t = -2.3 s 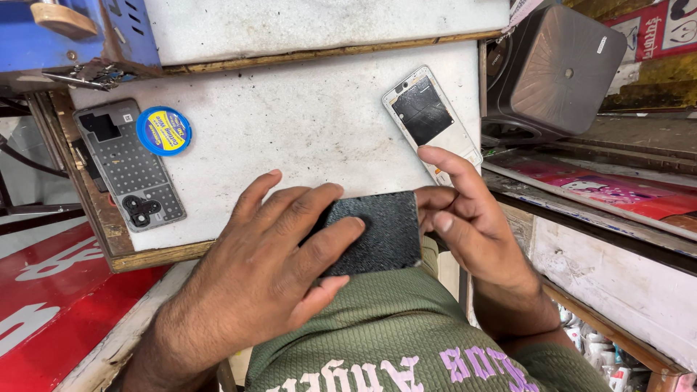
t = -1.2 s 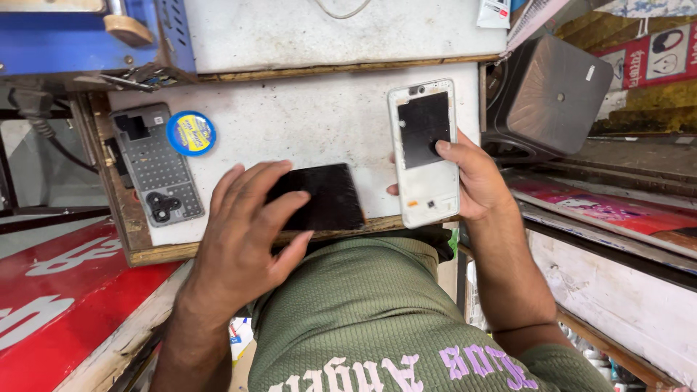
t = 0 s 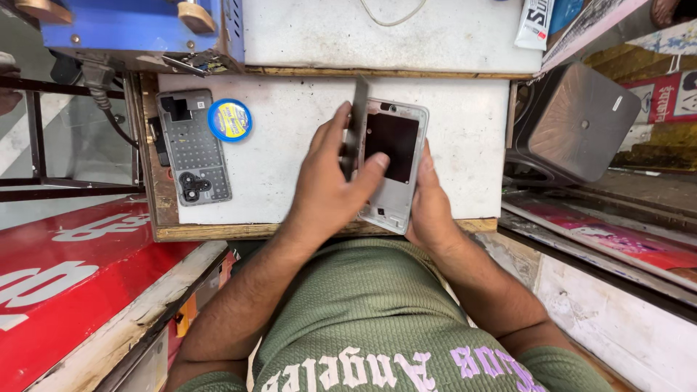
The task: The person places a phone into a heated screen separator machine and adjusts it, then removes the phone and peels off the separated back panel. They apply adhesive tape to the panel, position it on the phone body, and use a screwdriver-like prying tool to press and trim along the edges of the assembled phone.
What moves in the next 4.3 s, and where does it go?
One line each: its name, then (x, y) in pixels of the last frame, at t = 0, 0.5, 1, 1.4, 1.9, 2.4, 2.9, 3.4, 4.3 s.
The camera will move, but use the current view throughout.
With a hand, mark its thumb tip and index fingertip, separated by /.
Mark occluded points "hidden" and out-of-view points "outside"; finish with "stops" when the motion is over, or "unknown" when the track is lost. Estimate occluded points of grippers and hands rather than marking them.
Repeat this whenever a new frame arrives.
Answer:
cracked black display panel: (355, 136) (325, 156) (371, 158) (388, 165) (430, 152) (412, 164) (415, 165) (425, 164) (432, 167)
silver phone body: (390, 166) (447, 157) (437, 169) (437, 165) (432, 156) (413, 165) (416, 166) (425, 164) (431, 167)
left hand: (378, 162)/(342, 108) (353, 188)/(353, 154) (393, 189)/(369, 122) (410, 190)/(380, 122) (440, 203)/(391, 119) (387, 247)/(368, 160) (376, 237)/(356, 160) (395, 259)/(361, 178) (390, 242)/(353, 161)
right hand: (433, 152)/(405, 126) (494, 170)/(442, 116) (466, 201)/(449, 132) (459, 197)/(453, 129) (464, 159)/(426, 118) (467, 137)/(401, 120) (446, 158)/(399, 124) (462, 148)/(401, 125) (449, 172)/(420, 144)

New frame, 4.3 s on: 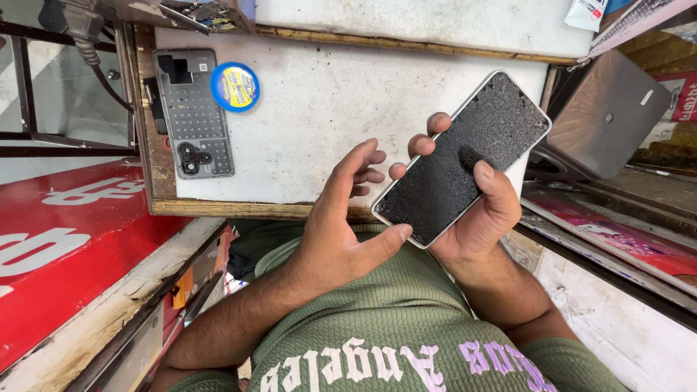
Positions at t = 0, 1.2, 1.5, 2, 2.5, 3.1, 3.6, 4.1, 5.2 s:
cracked black display panel: (462, 159) (431, 176) hidden hidden hidden hidden hidden hidden hidden
silver phone body: (462, 160) (431, 176) (446, 196) (423, 191) (420, 206) (423, 206) (420, 207) (420, 216) (416, 217)
left hand: (405, 236)/(372, 145) (402, 198)/(402, 175) (394, 204)/(398, 183) (385, 199)/(412, 181) (391, 172)/(394, 137) (395, 174)/(401, 145) (388, 175)/(396, 149) (383, 184)/(397, 161) (380, 185)/(390, 164)
right hand: (481, 167)/(450, 132) (432, 184)/(445, 115) (499, 211)/(487, 108) (448, 164)/(409, 105) (474, 189)/(415, 134) (480, 201)/(422, 140) (468, 207)/(415, 149) (468, 217)/(418, 161) (453, 222)/(409, 164)

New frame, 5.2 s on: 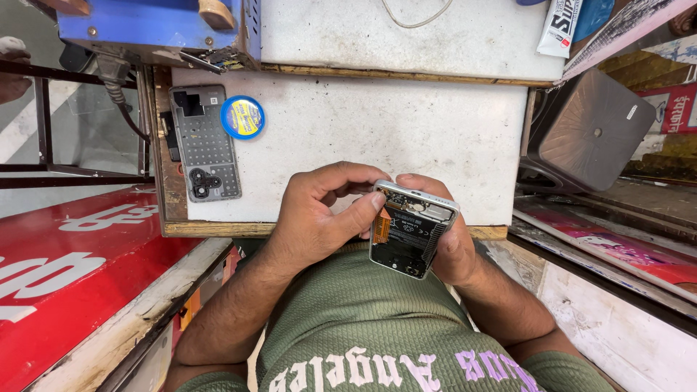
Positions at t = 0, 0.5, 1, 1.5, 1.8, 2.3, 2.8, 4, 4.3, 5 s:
cracked black display panel: hidden hidden hidden hidden hidden (411, 175) (388, 170) stops
silver phone body: (412, 230) (408, 230) (406, 227) (402, 224) (403, 222) (411, 176) (388, 171) stops
blue rotary tool with thin metal rod: (530, 2) (530, 2) (530, 2) (530, 2) (530, 2) (530, 2) hidden outside outside (337, 265)
left hand: (377, 201)/(385, 182) (376, 196)/(385, 180) (371, 194)/(379, 179) (371, 191)/(376, 178) (377, 184)/(382, 171) (371, 190)/(373, 152) (349, 176)/(347, 144) (330, 192)/(323, 172) (321, 209)/(317, 190) (322, 250)/(362, 213)
right hand: (446, 233)/(404, 182) (435, 237)/(401, 180) (436, 233)/(402, 176) (423, 234)/(399, 176) (415, 227)/(403, 170) (393, 201)/(375, 145) (380, 209)/(372, 134) outside outside/(542, 3) (380, 267)/(383, 225)

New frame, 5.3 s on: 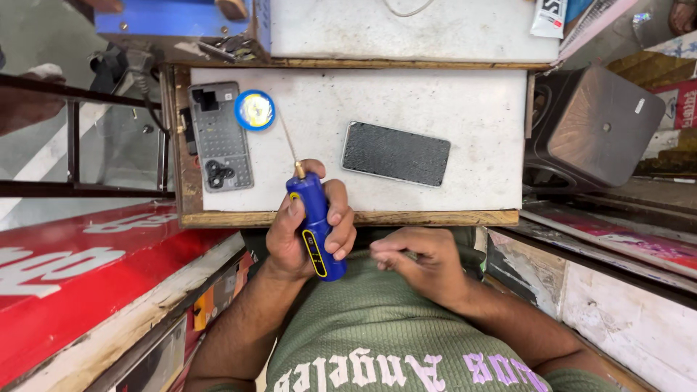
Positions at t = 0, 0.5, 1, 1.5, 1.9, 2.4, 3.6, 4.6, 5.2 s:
cracked black display panel: (395, 154) (395, 154) (391, 130) stops
silver phone body: (395, 154) (395, 154) (391, 130) stops
blue rotary tool with thin metal rod: (316, 224) (351, 205) (336, 186) (369, 186) (374, 183) (373, 183) (363, 174) (354, 186) (352, 207)
left hand: (294, 203)/(325, 173) (350, 203)/(360, 176) (348, 198)/(336, 168) (368, 208)/(366, 173) (371, 208)/(369, 171) (372, 207)/(364, 172) (365, 198)/(353, 166) (362, 210)/(355, 175) (366, 236)/(366, 197)
right hand: (379, 253)/(374, 243) (399, 206)/(402, 176) (397, 167)/(407, 118) (427, 163)/(399, 149) (426, 163)/(399, 150) (426, 165)/(399, 151) (428, 165)/(401, 151) (424, 169)/(382, 130) (408, 193)/(406, 153)

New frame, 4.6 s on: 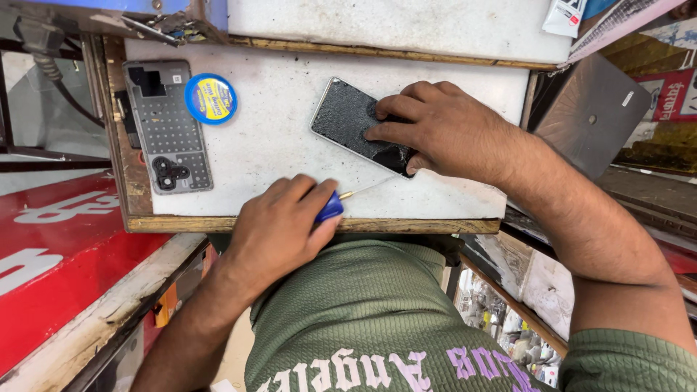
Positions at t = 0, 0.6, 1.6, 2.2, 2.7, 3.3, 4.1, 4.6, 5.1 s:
blue rotary tool with thin metal rod: (329, 208) (328, 234) (296, 211) (319, 195) (318, 192) (310, 189) (301, 182) stops
left hand: (338, 221)/(331, 181) (341, 252)/(343, 207) (303, 227)/(299, 186) (324, 208)/(320, 173) (324, 204)/(315, 169) (316, 201)/(306, 166) (309, 188)/(294, 159) (306, 186)/(289, 156) (305, 187)/(287, 156)
right hand: (409, 177)/(364, 131) (390, 210)/(390, 161) (642, 144)/(634, 133) (384, 167)/(354, 136) (381, 167)/(354, 132) (381, 169)/(352, 130) (383, 171)/(333, 117) stops

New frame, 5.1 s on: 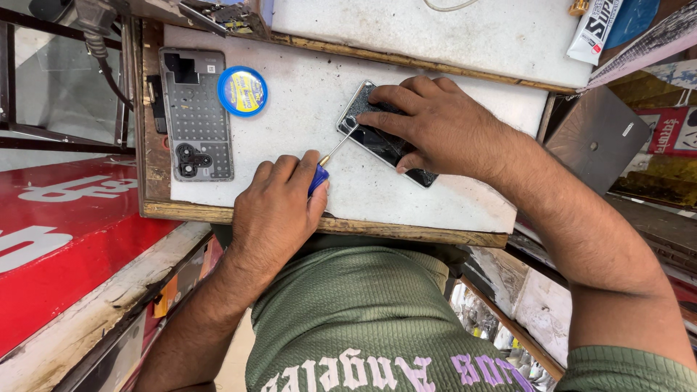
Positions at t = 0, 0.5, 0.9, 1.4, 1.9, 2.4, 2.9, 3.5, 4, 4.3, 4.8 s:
cracked black display panel: (392, 133) (392, 133) (392, 133) (392, 133) (392, 133) (392, 133) (392, 133) (392, 133) (413, 145) (432, 132) (434, 131)
silver phone body: (392, 133) (392, 133) (392, 133) (392, 133) (392, 133) (392, 133) (392, 133) (392, 133) (413, 145) (432, 132) (434, 131)
blue rotary tool with thin metal rod: (317, 180) (321, 183) (338, 236) (318, 238) (308, 228) (351, 277) (295, 223) (330, 146) (341, 178) (311, 201) (325, 191)
left hand: (325, 185)/(310, 154) (328, 196)/(318, 160) (346, 245)/(348, 208) (331, 253)/(335, 211) (323, 245)/(325, 200) (356, 301)/(362, 254) (300, 238)/(302, 192) (343, 151)/(338, 116) (351, 183)/(349, 150) (321, 213)/(319, 171) (328, 206)/(332, 169)
right hand: (403, 177)/(361, 118) (403, 176)/(362, 117) (404, 179)/(363, 117) (409, 175)/(362, 114) (389, 172)/(371, 111) (413, 272)/(433, 256) (636, 168)/(615, 146) (625, 150)/(631, 129) (389, 180)/(397, 112) (410, 170)/(397, 114) (400, 162)/(382, 126)

